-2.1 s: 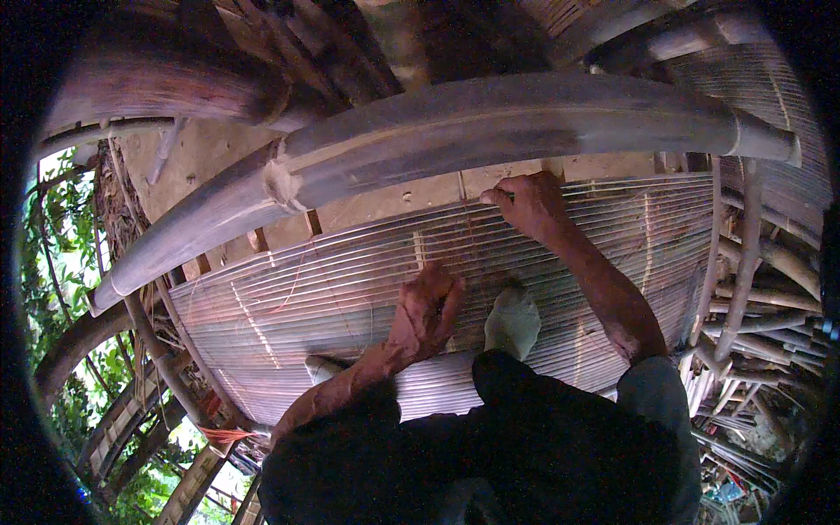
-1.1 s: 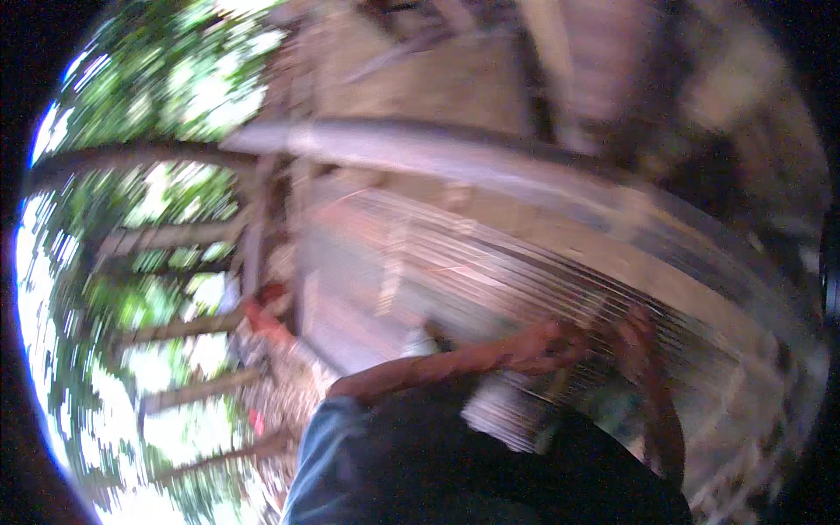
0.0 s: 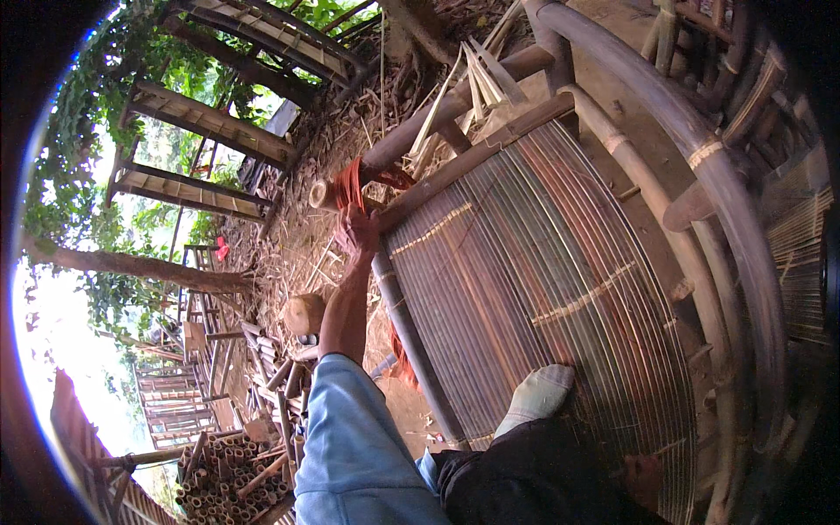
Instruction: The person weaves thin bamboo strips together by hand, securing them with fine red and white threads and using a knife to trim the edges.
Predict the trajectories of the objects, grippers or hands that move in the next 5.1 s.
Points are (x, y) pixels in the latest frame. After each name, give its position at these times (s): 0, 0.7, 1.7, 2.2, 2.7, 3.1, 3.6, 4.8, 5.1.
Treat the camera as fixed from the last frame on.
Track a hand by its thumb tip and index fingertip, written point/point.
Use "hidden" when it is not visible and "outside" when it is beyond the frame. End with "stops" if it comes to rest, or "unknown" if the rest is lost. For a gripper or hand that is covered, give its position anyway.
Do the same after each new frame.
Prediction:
thin red-orange thread: hidden hidden (695, 434) (727, 492) hidden hidden hidden hidden hidden
left hand: (379, 210)/(364, 211) (358, 222)/(361, 224) (684, 445)/(688, 436) (746, 422)/(746, 413) unknown
right hand: (627, 460)/(628, 469) (634, 462)/(638, 468) (661, 458)/(702, 419) outside unknown

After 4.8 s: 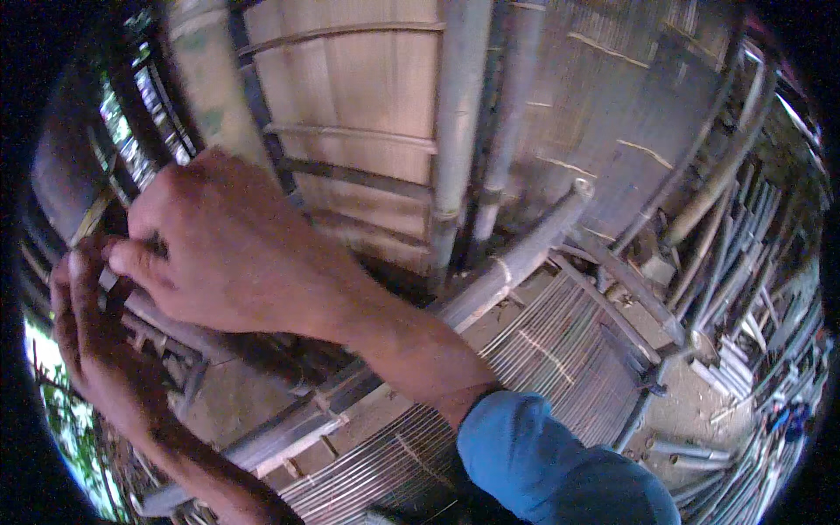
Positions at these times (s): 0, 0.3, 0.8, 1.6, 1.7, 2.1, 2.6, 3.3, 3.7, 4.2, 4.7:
thin red-orange thread: (108, 260) (164, 344) (182, 330) (177, 244) (171, 254) (164, 323) outside (365, 486) (298, 474) (327, 459) (370, 439)
left hand: (78, 272)/(84, 249) (125, 266)/(117, 231) (86, 274)/(96, 241) (132, 275)/(139, 285) (130, 281)/(138, 285) (142, 303)/(146, 294) outside (342, 474)/(349, 477) (246, 469)/(260, 478) (284, 461)/(285, 458) (358, 443)/(364, 440)
right hand: (125, 259)/(163, 248) (158, 281)/(187, 261) (130, 266)/(176, 266) (309, 65)/(285, 50) (296, 84)/(278, 67) (172, 318)/(173, 314) (558, 235)/(549, 226) (461, 388)/(470, 390) (520, 389)/(523, 389) (496, 386)/(497, 375) (378, 442)/(379, 439)

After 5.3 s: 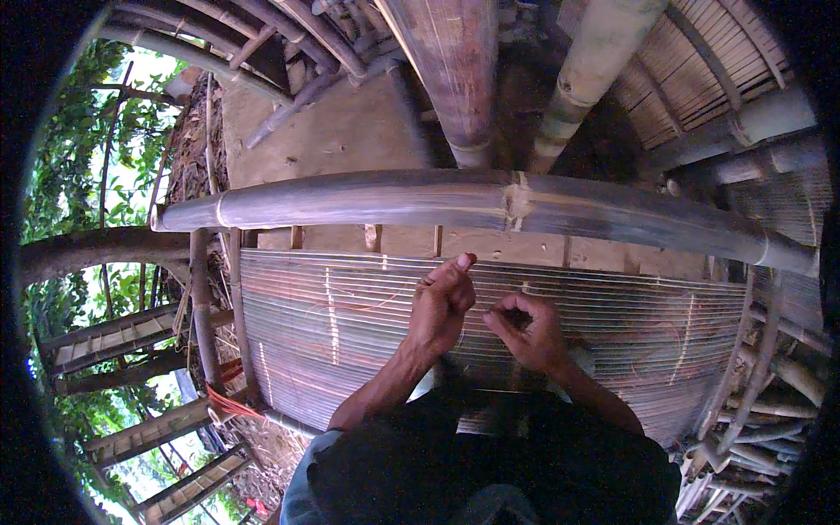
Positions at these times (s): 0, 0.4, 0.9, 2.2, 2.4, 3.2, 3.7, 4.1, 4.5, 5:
thin red-orange thread: (475, 307) (468, 314) (445, 286) (523, 278) (510, 286) (508, 287) (520, 287) (535, 285) (546, 278) (547, 277)
left hand: (462, 261)/(473, 262) (453, 259)/(460, 265) (338, 279)/(343, 264) (508, 282)/(506, 283) (505, 281)/(505, 282) (507, 282)/(508, 283) (517, 294)/(517, 297) (526, 289)/(527, 288) (539, 275)/(545, 271) (540, 279)/(540, 259)
right hand: (490, 316)/(495, 315) (483, 327)/(488, 323) (538, 295)/(543, 285) (541, 282)/(543, 274) (526, 290)/(529, 281) (514, 301)/(515, 290) (535, 300)/(528, 277) (543, 289)/(543, 284) (552, 281)/(550, 277) (554, 277)/(557, 272)

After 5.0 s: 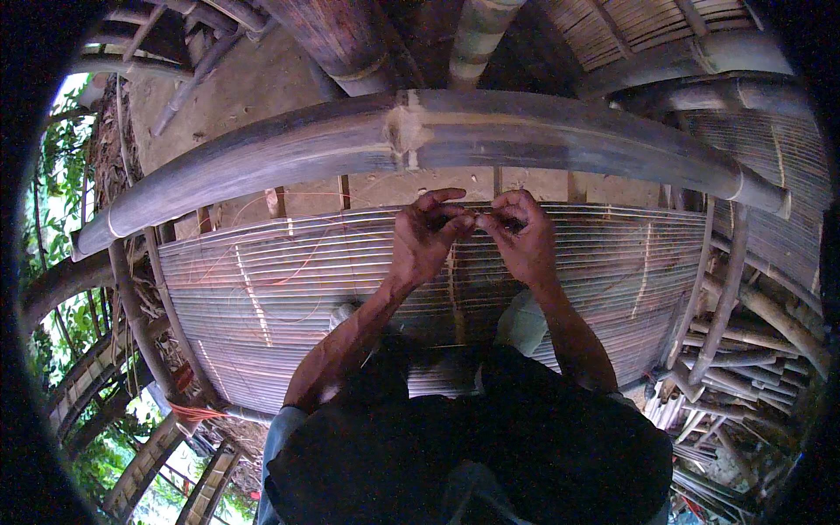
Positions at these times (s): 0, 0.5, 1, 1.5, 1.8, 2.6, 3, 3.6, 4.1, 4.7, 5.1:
thin red-orange thread: (475, 215) (476, 216) (464, 225) (486, 238) (506, 282) (509, 237) (491, 217) (484, 226) (487, 226) (484, 221) (479, 226)
left hand: (467, 219)/(464, 195) (467, 225)/(460, 201) (458, 224)/(453, 211) (468, 250)/(470, 254) (488, 317)/(482, 330) (505, 244)/(507, 218) (472, 220)/(473, 215) (478, 224)/(481, 215) (482, 228)/(479, 204) (475, 226)/(468, 209) (470, 229)/(462, 209)
right hand: (483, 215)/(487, 208) (483, 226)/(485, 215) (476, 234)/(470, 221) (500, 242)/(498, 235) (511, 261)/(514, 255) (503, 238)/(505, 232) (513, 220)/(529, 212) (491, 231)/(510, 223) (494, 230)/(491, 220) (494, 229)/(502, 225) (488, 233)/(489, 222)

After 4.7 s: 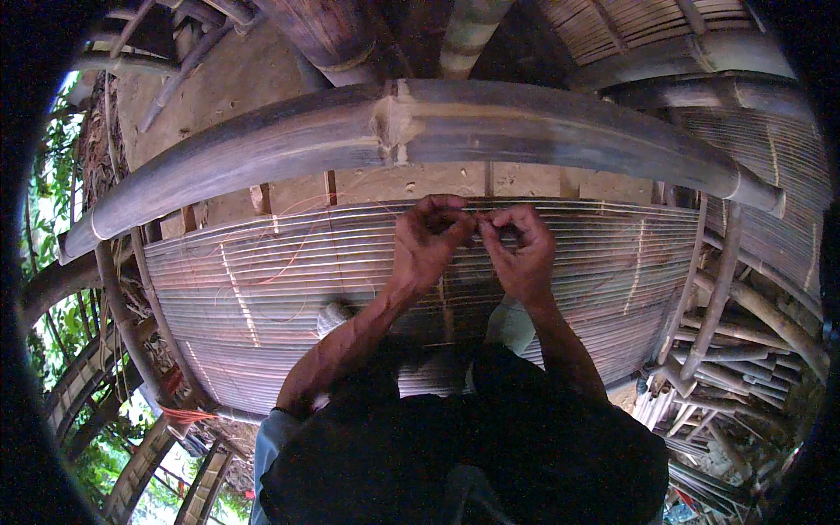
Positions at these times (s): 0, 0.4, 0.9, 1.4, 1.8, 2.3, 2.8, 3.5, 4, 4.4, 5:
thin red-orange thread: (476, 217) (471, 222) (476, 230) (482, 233) (480, 239) (472, 262) (446, 263) (571, 292) (583, 325) (553, 315) (572, 337)
left hand: (467, 222)/(460, 205) (462, 225)/(454, 204) (471, 236)/(467, 239) (470, 251)/(467, 237) (449, 251)/(448, 274) (471, 371)/(434, 363) (466, 247)/(460, 218) (426, 250)/(433, 241) (345, 113)/(321, 85) (350, 114)/(324, 80) (338, 107)/(316, 71)
right hand: (487, 225)/(495, 222) (481, 229)/(482, 218) (489, 229)/(486, 221) (499, 230)/(492, 225) (502, 239)/(494, 231) (473, 260)/(476, 249) (422, 316)/(423, 299) (570, 307)/(580, 310) (580, 324)/(595, 320) (561, 319)/(569, 316) (570, 344)/(580, 340)

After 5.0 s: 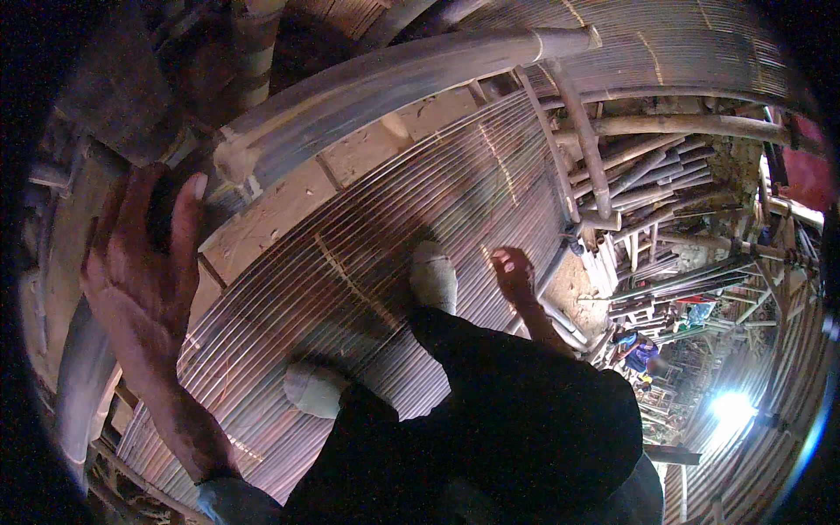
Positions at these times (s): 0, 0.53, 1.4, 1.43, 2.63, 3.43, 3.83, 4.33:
thin red-orange thread: (490, 253) (487, 229) hidden hidden (492, 109) (495, 153) (499, 153) (445, 127)
left hand: (184, 184)/(152, 167) (188, 184)/(159, 167) (175, 196)/(147, 171) (169, 197)/(141, 172) (95, 283)/(93, 280) (475, 133)/(472, 103) (520, 198)/(518, 176) (429, 119)/(425, 128)
right hand: (492, 259)/(498, 251) (492, 232)/(489, 226) (506, 258)/(505, 250) (508, 257)/(507, 247) (492, 100)/(497, 102) (499, 150)/(505, 144) (515, 155)/(506, 148) (528, 95)/(523, 86)

